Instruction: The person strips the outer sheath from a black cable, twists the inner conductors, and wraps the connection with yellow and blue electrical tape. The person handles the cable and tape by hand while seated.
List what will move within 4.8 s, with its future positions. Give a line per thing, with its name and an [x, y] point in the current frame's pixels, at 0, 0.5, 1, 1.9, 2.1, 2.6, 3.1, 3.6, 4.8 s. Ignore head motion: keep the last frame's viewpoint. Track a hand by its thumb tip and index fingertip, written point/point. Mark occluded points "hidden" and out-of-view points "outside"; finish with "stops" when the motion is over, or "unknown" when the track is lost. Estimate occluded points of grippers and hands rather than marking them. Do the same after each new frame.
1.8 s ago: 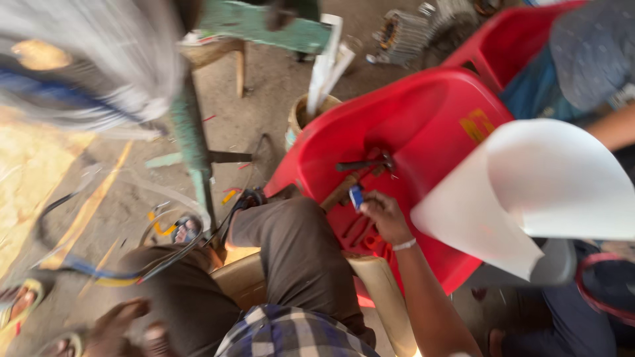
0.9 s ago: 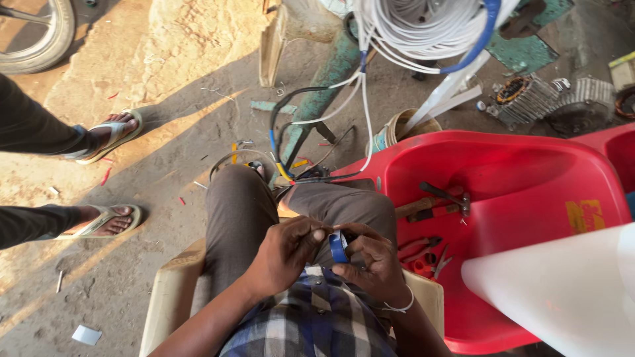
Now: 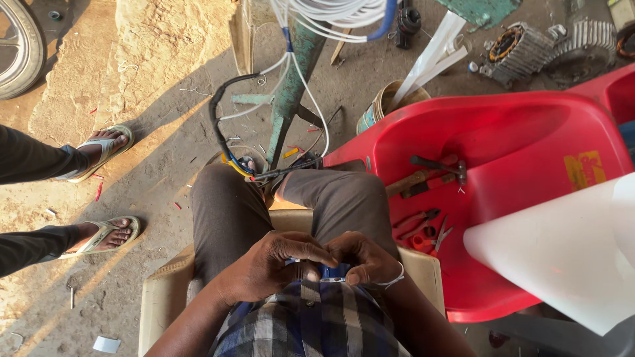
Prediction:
blue electrical tape roll: [333, 272] [330, 239] [328, 239] [338, 217] [319, 179] [410, 159] [367, 192] [319, 184] [343, 215]
black cable with blue and yellow conductors: [238, 169] [238, 169] [238, 169] [238, 169] [256, 170] [304, 188] [299, 194] [301, 192] [314, 204]
left hand: [315, 280]/[332, 265] [316, 244]/[317, 229] [312, 234]/[311, 226] [263, 219]/[244, 195] [269, 184]/[255, 138] [288, 219]/[316, 207] [306, 205]/[308, 180] [309, 202]/[305, 160] [325, 216]/[333, 203]
right hand: [353, 282]/[348, 274] [322, 263]/[339, 248] [319, 262]/[336, 248] [343, 239]/[324, 193] [352, 196]/[314, 160] [446, 163]/[389, 144] [383, 205]/[362, 173] [326, 208]/[315, 166] [349, 236]/[328, 192]

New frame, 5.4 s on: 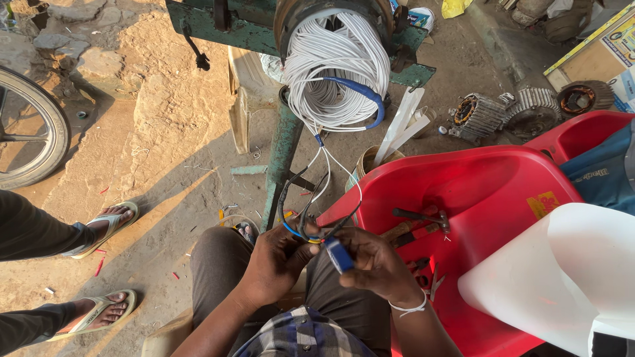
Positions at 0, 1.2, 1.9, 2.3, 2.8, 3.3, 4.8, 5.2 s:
blue electrical tape roll: [338, 256] [321, 252] [322, 253] [302, 221] [306, 220] [308, 228] [316, 245] [300, 212]
black cable with blue and yellow conductors: [309, 239] [301, 238] [298, 237] [294, 237] [296, 239] [289, 237] stops
left hand: [318, 245]/[317, 232] [306, 244]/[299, 246] [303, 244]/[298, 242] [305, 247]/[301, 227] [311, 248]/[301, 243] [302, 247]/[299, 231] stops
right hand: [347, 283]/[328, 242] [345, 267]/[324, 227] [332, 270]/[311, 232] [306, 244]/[308, 219] [309, 222]/[317, 203] [313, 243]/[323, 222] [322, 260]/[317, 229] [306, 226]/[311, 212]

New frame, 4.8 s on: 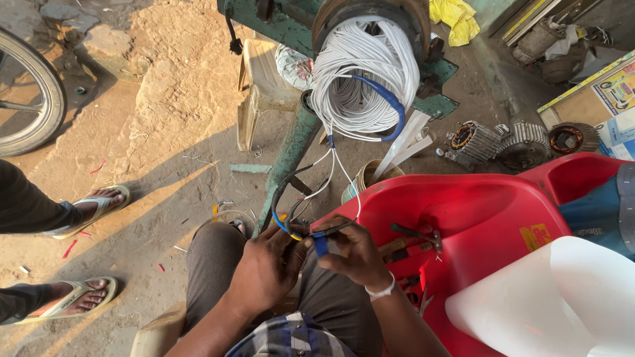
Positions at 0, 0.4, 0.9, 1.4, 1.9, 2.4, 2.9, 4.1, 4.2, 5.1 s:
blue electrical tape roll: [320, 245] [306, 211] [308, 210] [322, 235] [326, 246] [317, 238] [317, 224] [316, 221] [315, 221] [329, 238]
left hand: [307, 245]/[304, 234] [310, 245]/[306, 234] [311, 249]/[306, 237] [314, 247]/[312, 235] [307, 242]/[304, 230] [308, 245]/[306, 235] [313, 248]/[309, 239] [317, 248]/[309, 241] [316, 245]/[308, 239] [318, 249]/[319, 242]
right hand: [325, 261]/[322, 229] [312, 226]/[317, 212] [314, 223]/[327, 210] [331, 251]/[334, 217] [333, 274]/[325, 229] [309, 258]/[311, 230] [318, 214]/[325, 204] [322, 222]/[332, 208] [320, 224]/[321, 215] [324, 255]/[329, 235]

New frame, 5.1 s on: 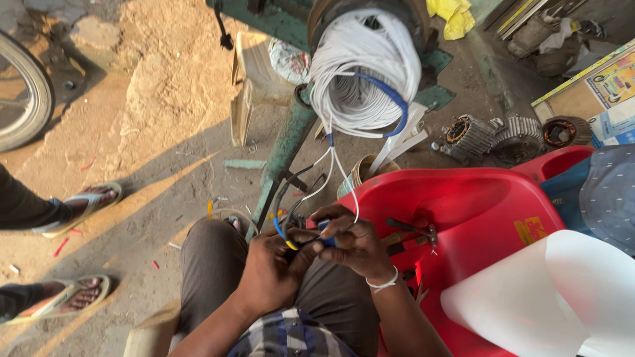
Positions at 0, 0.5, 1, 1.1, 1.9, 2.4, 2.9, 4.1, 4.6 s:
blue electrical tape roll: [326, 234] [336, 243] [328, 243] [334, 240] [337, 236] [328, 227] [339, 247] [344, 242] [327, 218]
left hand: [316, 245]/[317, 238] [323, 238]/[320, 229] [322, 242]/[317, 241] [322, 244]/[319, 243] [324, 245]/[324, 241] [330, 248]/[324, 246] [327, 246]/[330, 234] [332, 247]/[330, 244] [328, 249]/[325, 242]
right hand: [322, 251]/[327, 231] [364, 268]/[345, 216] [331, 252]/[327, 231] [322, 251]/[326, 229] [325, 253]/[329, 230] [332, 227]/[333, 217] [355, 257]/[340, 224] [329, 259]/[332, 232] [328, 224]/[329, 214]

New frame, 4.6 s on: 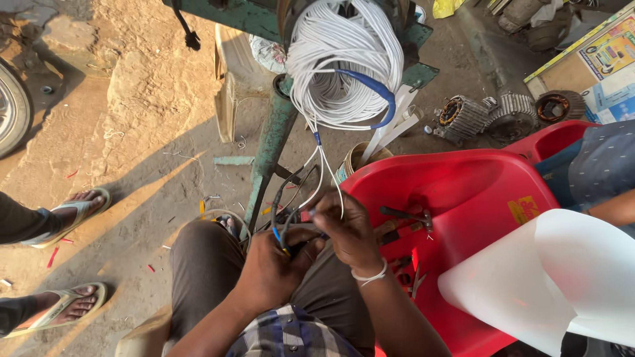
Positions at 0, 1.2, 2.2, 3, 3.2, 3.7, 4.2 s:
blue electrical tape roll: [317, 215] [337, 242] [316, 212] [327, 240] [330, 247] [315, 212] [333, 226]
black cable with blue and yellow conductors: [286, 251] [276, 250] [279, 245] [272, 248] [270, 247] [274, 248] [266, 246]
left hand: [319, 247]/[316, 241] [311, 243]/[311, 234] [320, 244]/[315, 239] [314, 249]/[311, 244] [311, 249]/[310, 245] [312, 247]/[306, 246] [304, 241]/[302, 235]
right hand: [319, 221]/[319, 211] [338, 267]/[325, 228] [315, 216]/[313, 204] [312, 226]/[310, 218] [332, 259]/[325, 233] [314, 222]/[309, 193] [325, 243]/[321, 219]

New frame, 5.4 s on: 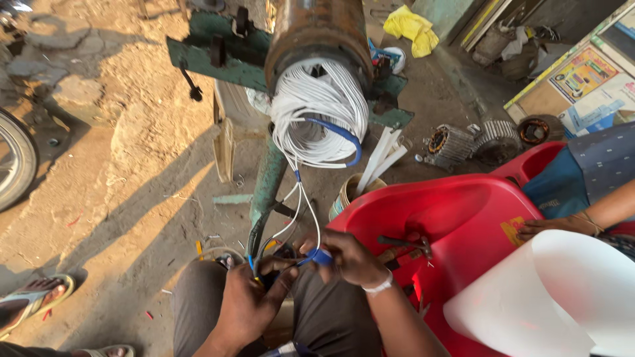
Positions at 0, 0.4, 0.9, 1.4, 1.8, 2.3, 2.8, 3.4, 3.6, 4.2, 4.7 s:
blue electrical tape roll: [320, 257] [332, 253] [332, 259] [302, 236] [330, 251] [308, 232] [327, 245] [347, 242] [352, 246] [332, 299] [351, 248]
black cable with blue and yellow conductors: [256, 278] [257, 278] [257, 276] [265, 275] [259, 276] [259, 274] [254, 273] [273, 257] [280, 252] [275, 260] [288, 246]
left hand: [294, 274]/[293, 271] [292, 270]/[290, 265] [294, 273]/[292, 270] [300, 269]/[299, 262] [296, 270]/[295, 267] [292, 267]/[291, 263] [287, 266]/[287, 261] [247, 191]/[272, 197] [281, 142]/[319, 146] [313, 160]/[316, 183] [320, 150]/[318, 170]
right hand: [310, 269]/[306, 250] [325, 276]/[319, 249] [333, 274]/[318, 252] [307, 246]/[296, 224] [318, 273]/[313, 249] [291, 242]/[292, 230] [320, 264]/[311, 244] [341, 266]/[329, 230] [334, 276]/[344, 227] [316, 323]/[323, 277] [343, 242]/[347, 239]

